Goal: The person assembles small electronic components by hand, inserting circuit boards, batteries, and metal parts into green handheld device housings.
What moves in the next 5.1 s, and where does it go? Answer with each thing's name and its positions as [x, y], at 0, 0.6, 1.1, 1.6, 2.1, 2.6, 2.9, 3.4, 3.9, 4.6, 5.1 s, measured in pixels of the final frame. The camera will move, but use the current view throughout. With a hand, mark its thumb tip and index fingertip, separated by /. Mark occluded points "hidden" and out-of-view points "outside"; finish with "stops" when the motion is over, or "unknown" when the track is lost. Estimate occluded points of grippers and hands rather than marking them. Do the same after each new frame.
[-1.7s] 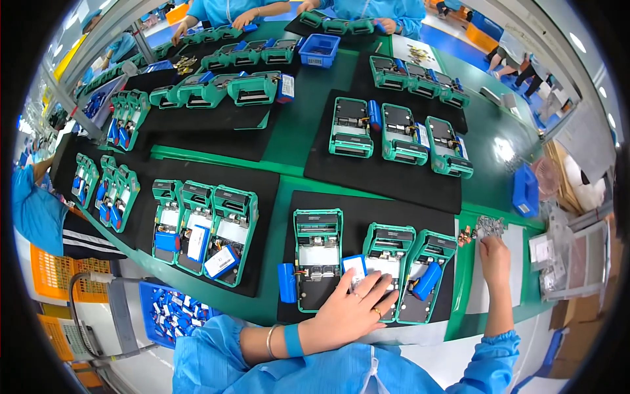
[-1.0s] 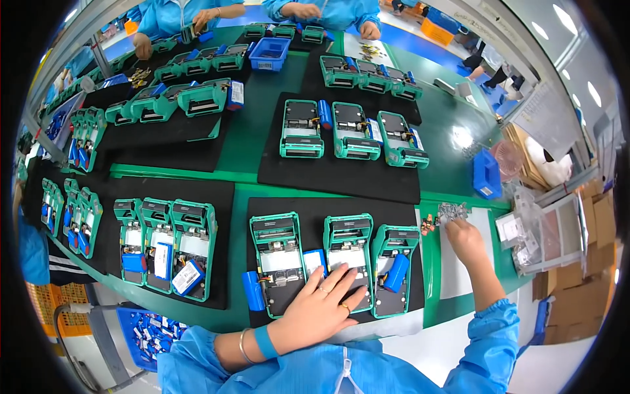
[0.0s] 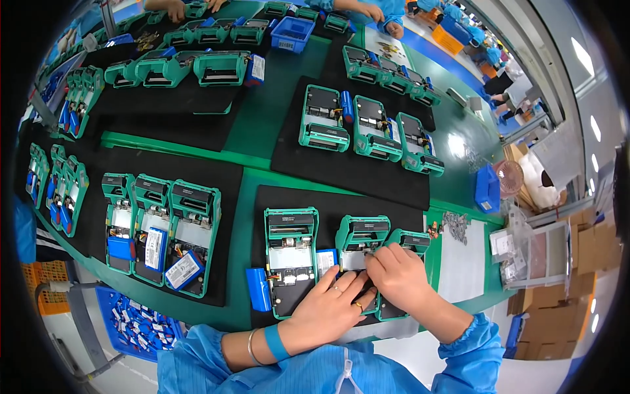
right hand: [376, 273]/[371, 260] [373, 268]/[373, 261] [423, 241]/[427, 240] [447, 235]/[448, 230] [450, 236]/[450, 235] [444, 245]/[445, 247] [444, 249]/[445, 251] [441, 257]/[443, 253] [413, 273]/[413, 262] [433, 248]/[436, 248] [441, 232]/[440, 226]

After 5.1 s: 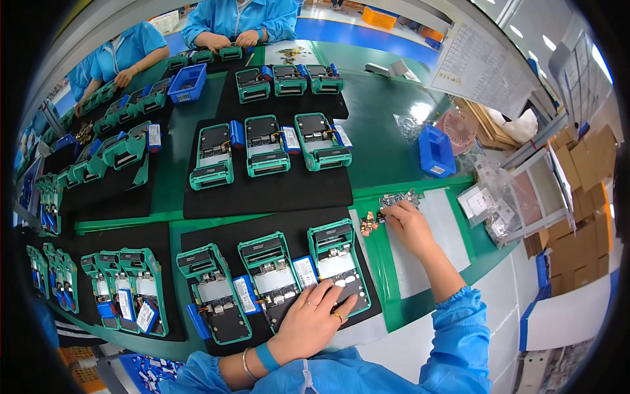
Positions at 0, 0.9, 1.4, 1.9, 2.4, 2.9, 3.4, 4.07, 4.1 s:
left hand: [342, 322]/[354, 299] [344, 319]/[355, 296] [347, 328]/[350, 310] [346, 328]/[351, 311] [344, 328]/[348, 311] [342, 329]/[347, 312] [312, 346]/[315, 327] stops
right hand: [390, 218]/[386, 212] [402, 232]/[401, 228] [342, 272]/[338, 269] [345, 270]/[338, 263] [360, 243]/[364, 242] [390, 226]/[394, 226] [390, 228]/[391, 224] stops

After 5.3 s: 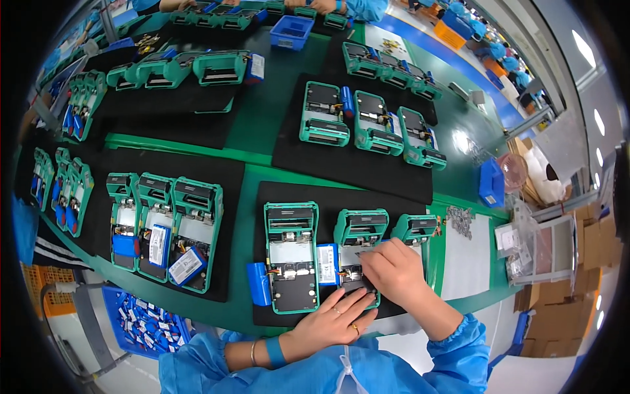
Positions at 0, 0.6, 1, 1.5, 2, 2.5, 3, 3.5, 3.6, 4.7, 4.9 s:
left hand: [359, 324]/[371, 312] [362, 324]/[369, 313] [359, 326]/[364, 316] [353, 327]/[354, 314] [359, 318]/[364, 309] [354, 319]/[362, 307] [348, 330]/[363, 318] [327, 327]/[334, 316] [329, 329]/[336, 320] [335, 328]/[338, 314] [336, 332]/[335, 313]
right hand: [369, 264]/[367, 259] [359, 264]/[353, 255] [359, 261]/[356, 252] [422, 246]/[423, 242] [439, 235]/[438, 233] [445, 236]/[445, 239] [453, 235]/[452, 235] [316, 268]/[311, 263] [303, 260]/[298, 258] [299, 259]/[291, 248] [296, 257]/[294, 253]

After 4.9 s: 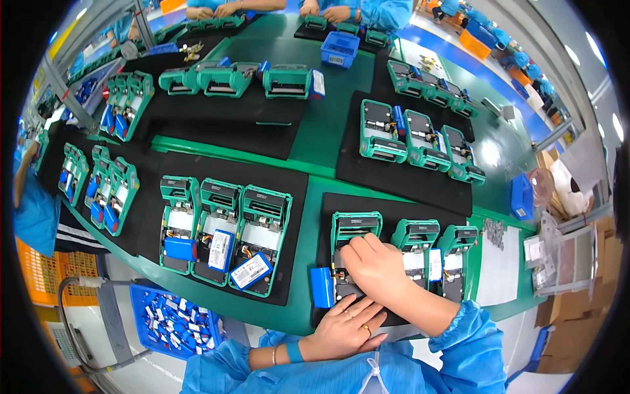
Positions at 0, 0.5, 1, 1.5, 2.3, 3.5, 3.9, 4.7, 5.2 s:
black foam mat with three green housings: [392, 259] [392, 259] [391, 258] [394, 267] [433, 143] [412, 151] stops
blue battery pack: [435, 265] [435, 265] [435, 265] [432, 267] [423, 109] [396, 112] stops
black foam mat: [229, 227] [229, 227] [229, 227] [229, 227] [229, 227] [235, 221] [210, 213] [257, 229] [338, 245]
green device housing: [179, 224] [179, 224] [179, 224] [179, 224] [179, 224] [190, 215] [180, 215] [221, 237] [306, 255]
green device housing: [217, 231] [217, 231] [217, 231] [217, 231] [217, 231] [225, 221] [203, 221] [262, 240] [372, 260]
green device housing: [261, 239] [261, 239] [261, 239] [261, 239] [261, 239] [265, 229] [238, 229] [302, 243] [410, 262]
blue battery pack: [179, 249] [179, 249] [179, 249] [179, 249] [179, 249] [191, 240] [177, 241] [225, 261] [312, 281]
blue battery pack: [220, 250] [220, 250] [220, 250] [220, 250] [220, 250] [227, 238] [204, 238] [267, 256] [382, 276]
blue battery pack: [250, 272] [250, 272] [250, 272] [250, 272] [250, 272] [255, 258] [229, 256] [297, 271] [408, 288]
left hand: [384, 334]/[385, 316] [360, 288]/[376, 271] [375, 207]/[359, 189] [384, 197]/[358, 199] [435, 218]/[419, 186] [169, 201]/[160, 204] [158, 207]/[148, 206] [200, 224]/[176, 225] [270, 254]/[248, 238]
right hand: [353, 263]/[353, 258] [386, 326]/[379, 327] [391, 344]/[380, 321] [393, 328]/[376, 320] [461, 117]/[459, 114] [437, 298]/[437, 283] [468, 272]/[469, 263] [483, 230]/[483, 228] [490, 235]/[491, 233]

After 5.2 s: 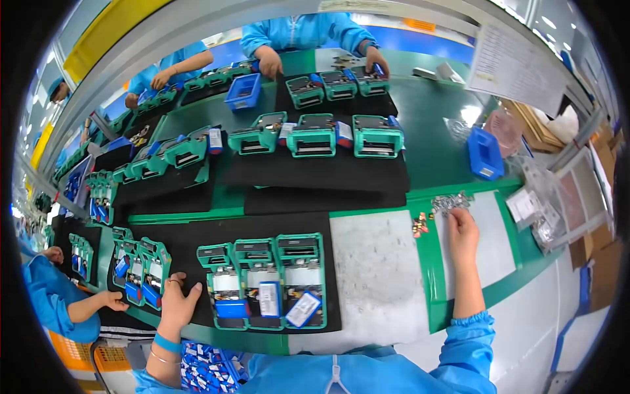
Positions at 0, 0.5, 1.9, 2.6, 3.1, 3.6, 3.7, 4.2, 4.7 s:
black foam mat: [256, 274] [289, 281] stops
green device housing: [224, 286] [261, 295] [273, 301] [267, 300] [260, 299] [232, 274] [234, 274] [231, 274] [222, 272]
green device housing: [262, 283] [294, 288] stops
green device housing: [302, 281] [346, 283] stops
blue battery pack: [232, 308] [275, 322] [245, 320] [241, 317] [234, 317] [205, 293] [209, 295] [204, 289] [198, 283]
blue battery pack: [269, 298] [308, 308] stops
blue battery pack: [303, 309] [344, 319] stops
left hand: [197, 288]/[182, 278] [211, 310]/[205, 287] [253, 274]/[251, 258] [255, 275]/[253, 259] [251, 276]/[247, 256] [220, 252]/[218, 229] [219, 256]/[214, 227] [229, 298]/[215, 258] [295, 334]/[297, 297]
right hand: [454, 217]/[454, 214] [445, 256]/[445, 253] [286, 302]/[275, 294] [286, 304]/[277, 293] [277, 299]/[271, 291] [412, 237]/[412, 235] [441, 234]/[440, 230] [425, 224]/[432, 223] [424, 233]/[429, 235]

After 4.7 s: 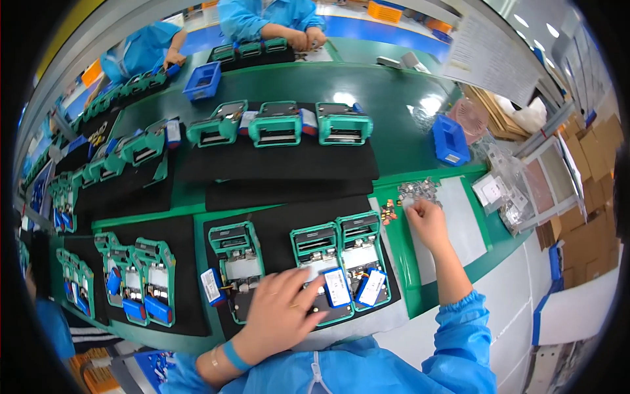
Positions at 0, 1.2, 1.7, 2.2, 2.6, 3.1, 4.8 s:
green device housing: [321, 272] [308, 261] [310, 260] [308, 260] [305, 261] [297, 265] [297, 265]
blue battery pack: [371, 288] [371, 288] [371, 288] [371, 288] [371, 288] [371, 288] [341, 260]
left hand: [322, 316]/[322, 279] [327, 313]/[330, 284] [328, 314]/[329, 284] [325, 314]/[329, 287] [319, 316]/[325, 289] [358, 241]/[351, 213] [363, 308]/[371, 274]
right hand: [410, 210]/[414, 212] [335, 267]/[326, 256] [333, 266]/[320, 253] [324, 261]/[323, 256] [326, 253]/[325, 248] [406, 201]/[410, 202] [415, 220]/[415, 219]

